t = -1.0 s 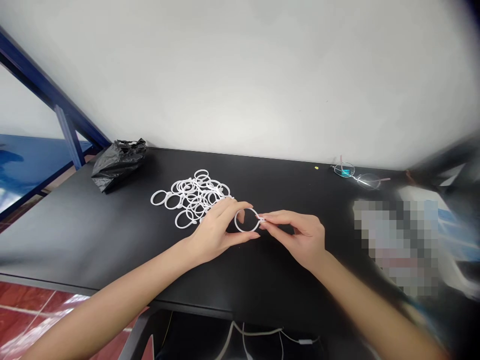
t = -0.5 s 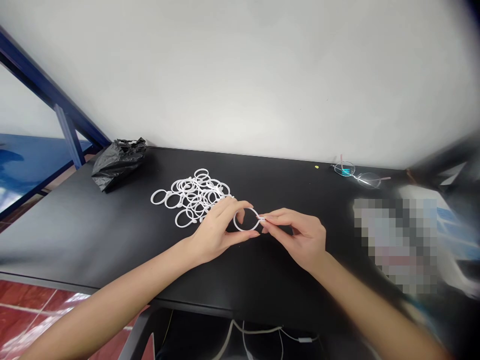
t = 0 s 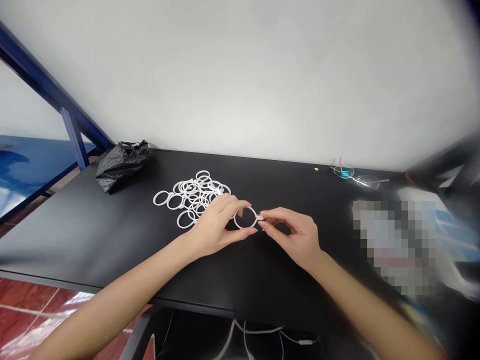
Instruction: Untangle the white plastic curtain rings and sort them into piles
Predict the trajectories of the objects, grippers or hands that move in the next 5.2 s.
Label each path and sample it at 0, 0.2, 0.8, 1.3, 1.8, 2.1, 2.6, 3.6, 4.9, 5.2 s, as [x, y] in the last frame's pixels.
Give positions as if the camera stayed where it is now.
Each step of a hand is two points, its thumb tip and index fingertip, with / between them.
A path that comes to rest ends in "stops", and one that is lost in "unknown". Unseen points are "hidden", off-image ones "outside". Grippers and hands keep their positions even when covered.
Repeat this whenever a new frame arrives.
white plastic curtain ring: [245, 218] [228, 211] [228, 211] hidden hidden hidden hidden hidden hidden hidden
pile of white curtain rings: [197, 197] [197, 197] [197, 197] [210, 198] [260, 209] stops
small bunch of white curtain rings: hidden hidden hidden hidden hidden [223, 213] [226, 208] [222, 212] [228, 200] [229, 199]
left hand: [253, 226]/[250, 206] [224, 199]/[222, 184] [197, 209]/[188, 175] [217, 215]/[220, 179] [261, 225]/[265, 189] [228, 218]/[238, 187] [216, 217]/[227, 213] [211, 214]/[214, 214] [231, 198]/[235, 198] [228, 199]/[235, 197]
right hand: [263, 224]/[260, 219] [269, 219]/[267, 209] [230, 223]/[235, 196] [208, 205]/[214, 179] [258, 211]/[258, 194] [260, 210]/[260, 195] [260, 210]/[259, 198] [261, 208]/[259, 198] [266, 203]/[263, 198] [266, 203]/[263, 198]

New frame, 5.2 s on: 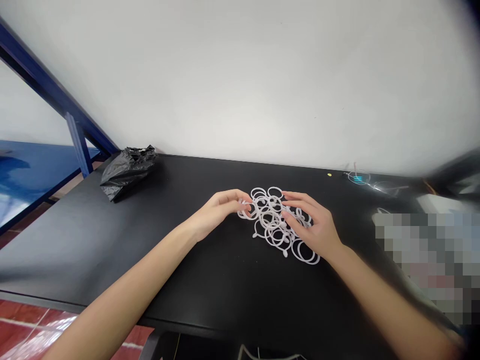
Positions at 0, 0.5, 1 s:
small bunch of white curtain rings: [246, 209] [244, 209] [237, 218]
right hand: [285, 212]/[281, 207] [284, 212]/[280, 206] [271, 209]/[268, 212]

